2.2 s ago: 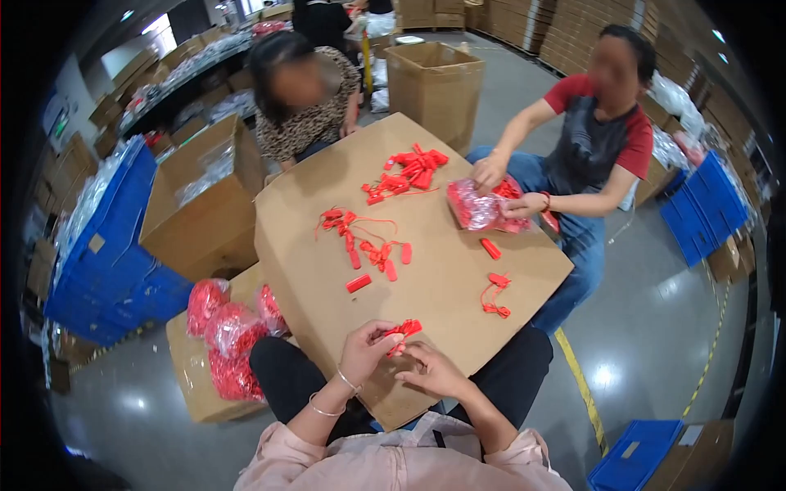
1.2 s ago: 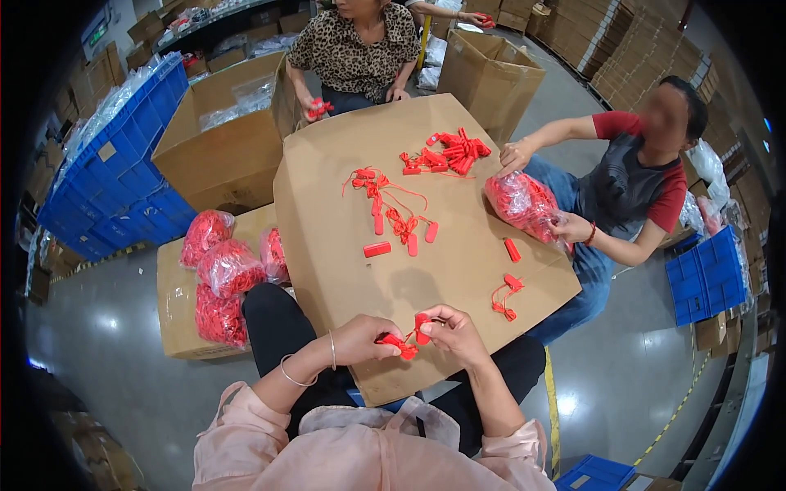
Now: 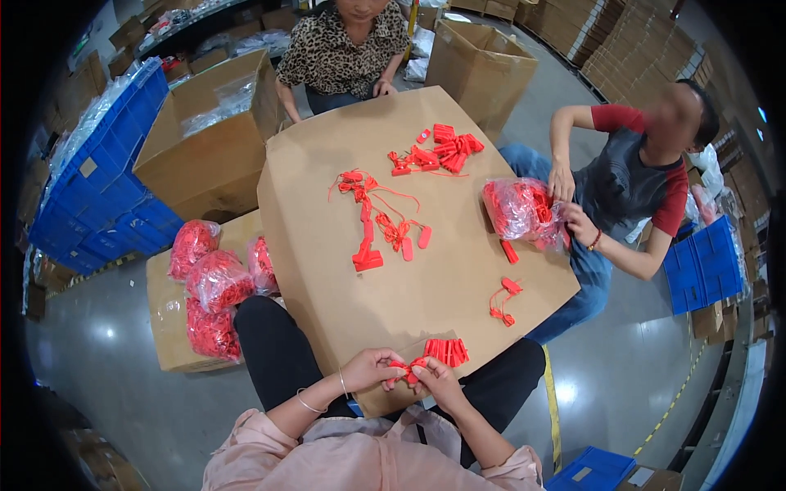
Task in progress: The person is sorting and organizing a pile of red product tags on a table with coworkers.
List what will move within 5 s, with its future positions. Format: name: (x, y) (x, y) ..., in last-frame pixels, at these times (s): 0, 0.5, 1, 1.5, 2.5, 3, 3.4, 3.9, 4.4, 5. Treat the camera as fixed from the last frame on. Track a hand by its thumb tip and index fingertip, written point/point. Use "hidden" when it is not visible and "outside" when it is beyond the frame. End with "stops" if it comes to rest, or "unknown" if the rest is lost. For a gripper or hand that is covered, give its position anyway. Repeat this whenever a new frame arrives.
small bunch of red corded tags: (407, 372) (438, 410) (445, 328) hidden hidden hidden hidden hidden hidden hidden
row of red plastic clips: (446, 352) (452, 353) (393, 296) (380, 294) (367, 285) stops
red tag with cord: (505, 301) (505, 301) (505, 301) (505, 301) (505, 301) (505, 301) (480, 302) (462, 310) (450, 322) (449, 325)
single red plastic clip: hidden hidden hidden hidden hidden hidden (339, 292) (339, 314) (383, 331) (400, 345)
left hand: (401, 371)/(405, 366) (445, 373)/(463, 356) (391, 314)/(402, 297) (382, 316)/(391, 296) (352, 300)/(346, 271) (345, 294)/(344, 275) (343, 296)/(339, 278) (350, 312)/(346, 297) (391, 331)/(390, 321) (414, 349)/(416, 345)
right hand: (415, 368)/(412, 370) (446, 401)/(438, 405) (463, 323)/(453, 328) (423, 138)/(417, 133) (566, 295)/(564, 283) (482, 308)/(487, 297) (462, 316)/(460, 308) (455, 325)/(459, 321) (456, 320)/(456, 320) (435, 351)/(431, 345)

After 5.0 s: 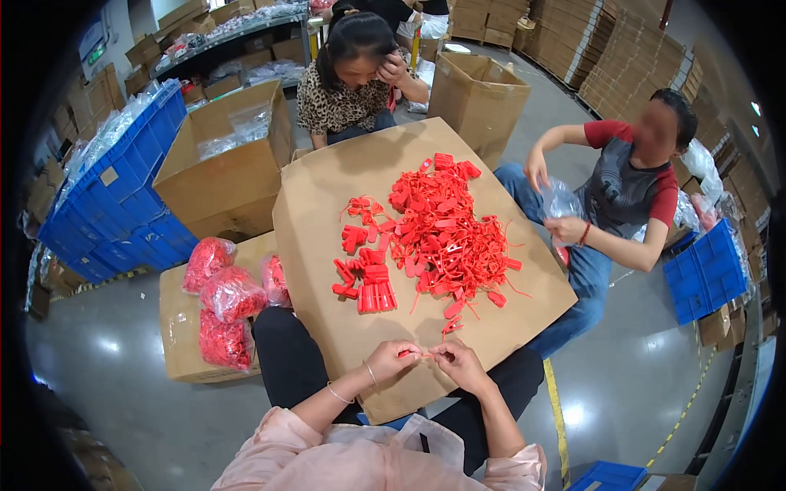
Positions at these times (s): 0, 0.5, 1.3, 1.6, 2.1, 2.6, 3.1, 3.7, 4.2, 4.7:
single red plastic clip: (404, 354) (399, 358) (384, 354) (380, 357) (388, 359) (395, 369) (398, 369) (396, 368) (406, 351) (422, 342)
left hand: (417, 357)/(419, 354) (413, 361)/(409, 362) (386, 357)/(389, 341) (381, 365)/(384, 350) (387, 369)/(392, 352) (398, 380)/(406, 360) (402, 380)/(411, 359) (400, 376)/(411, 356) (407, 362)/(415, 344) (421, 351)/(432, 335)
right hand: (437, 359)/(433, 353) (413, 366)/(414, 355) (417, 369)/(417, 365) (417, 367)/(417, 362) (421, 366)/(421, 362) (415, 371)/(415, 368) (415, 375)/(416, 369) (407, 375)/(408, 370) (416, 363)/(420, 361) (419, 362)/(422, 360)

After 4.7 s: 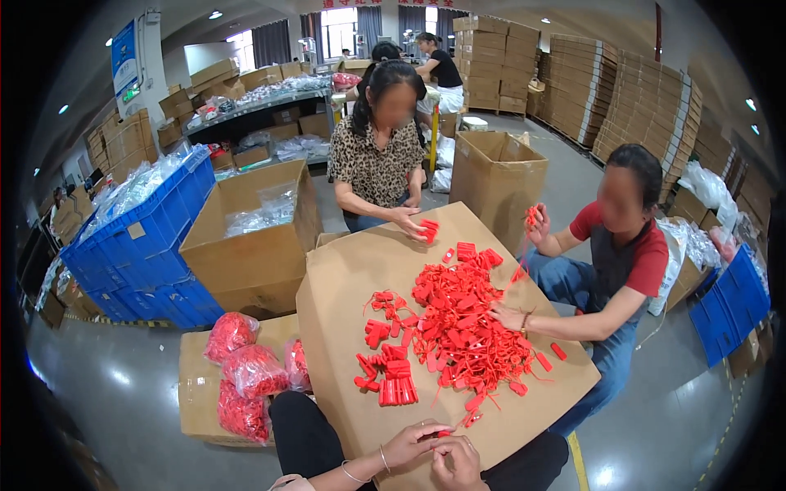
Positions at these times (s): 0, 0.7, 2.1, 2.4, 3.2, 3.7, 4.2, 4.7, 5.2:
red tag with cord: (467, 421) (448, 442) (421, 471) (420, 456) (420, 449) (425, 446) (422, 451) (421, 460) (418, 463)
left hand: (440, 442)/(451, 427) (432, 447)/(429, 449) (427, 467)/(426, 471) (419, 450)/(427, 455) (422, 435)/(421, 443) (426, 443)/(429, 444) (423, 447)/(425, 447) (425, 458)/(426, 454) (422, 462)/(422, 458)
right hand: (437, 453)/(440, 452) (471, 435)/(471, 435) (440, 451)/(435, 450) (441, 448)/(439, 447) (433, 452)/(433, 447) stops

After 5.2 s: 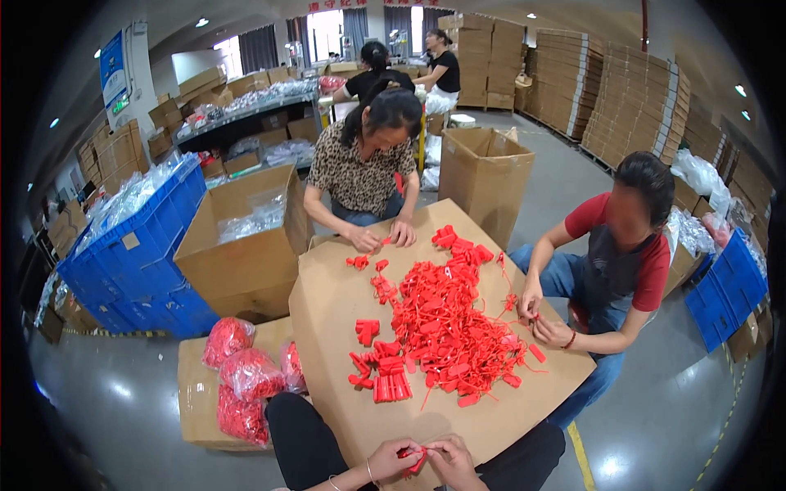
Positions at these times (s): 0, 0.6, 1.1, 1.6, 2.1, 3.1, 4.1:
red tag with cord: (415, 459) (418, 457) (420, 467) (414, 466) (423, 479) (436, 443) (422, 445)
left hand: (419, 457)/(419, 453) (417, 456)/(414, 451) (420, 463)/(421, 464) (417, 453)/(419, 457) (425, 464)/(420, 473) (428, 441)/(431, 437) (419, 442)/(421, 434)
right hand: (429, 452)/(428, 447) (425, 457)/(425, 451) (429, 464)/(428, 459) (429, 460)/(427, 455) (440, 477)/(437, 473) (455, 439)/(458, 436) (434, 443)/(429, 437)

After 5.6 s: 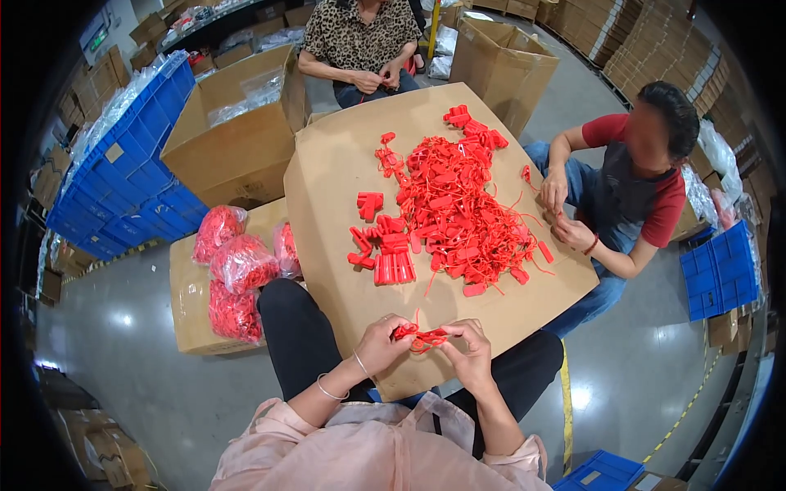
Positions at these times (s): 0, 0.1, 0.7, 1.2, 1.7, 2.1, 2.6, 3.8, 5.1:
tangled clump of red corded tags: hidden hidden hidden hidden hidden hidden hidden (473, 250) (453, 301)
left hand: (410, 338)/(408, 329) (412, 339)/(410, 330) (418, 351)/(421, 346) (364, 264)/(356, 258) (363, 264)/(360, 267) (358, 262)/(356, 268) (370, 274)/(370, 271) (371, 274)/(357, 269) (365, 270)/(359, 273)
right hand: (441, 343)/(445, 329) (440, 344)/(442, 333) (434, 349)/(428, 342) (444, 347)/(434, 346) (452, 118)/(443, 118) (386, 334)/(381, 327) (396, 337)/(397, 323) (453, 259)/(463, 234) (444, 332)/(436, 309)

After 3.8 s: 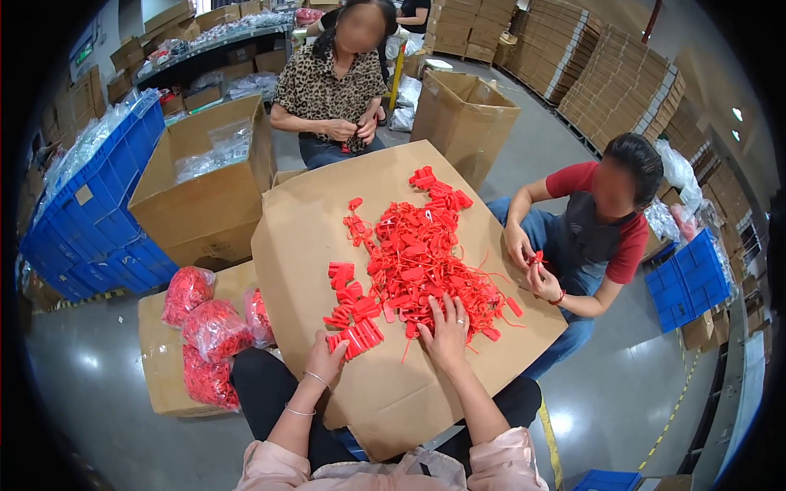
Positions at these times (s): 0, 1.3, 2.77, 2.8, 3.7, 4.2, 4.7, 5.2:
tangled clump of red corded tags: (445, 314) (428, 364) (499, 301) (497, 300) (497, 276) (520, 285) (552, 292) (572, 311)
single red plastic clip: (332, 344) (328, 345) hidden hidden hidden hidden (398, 352) (388, 349)
left hand: (346, 343)/(332, 338) (341, 340)/(335, 342) (427, 335)/(426, 318) (436, 333)/(435, 315) (441, 372)/(441, 362) (434, 378)/(434, 365) (407, 363)/(407, 339) (403, 356)/(405, 336)
right hand: (426, 324)/(434, 300) (423, 393)/(414, 373) (506, 339)/(492, 313) (503, 343)/(489, 318) (510, 293)/(505, 270) (523, 320)/(520, 286) (547, 335)/(550, 299) (566, 350)/(569, 316)

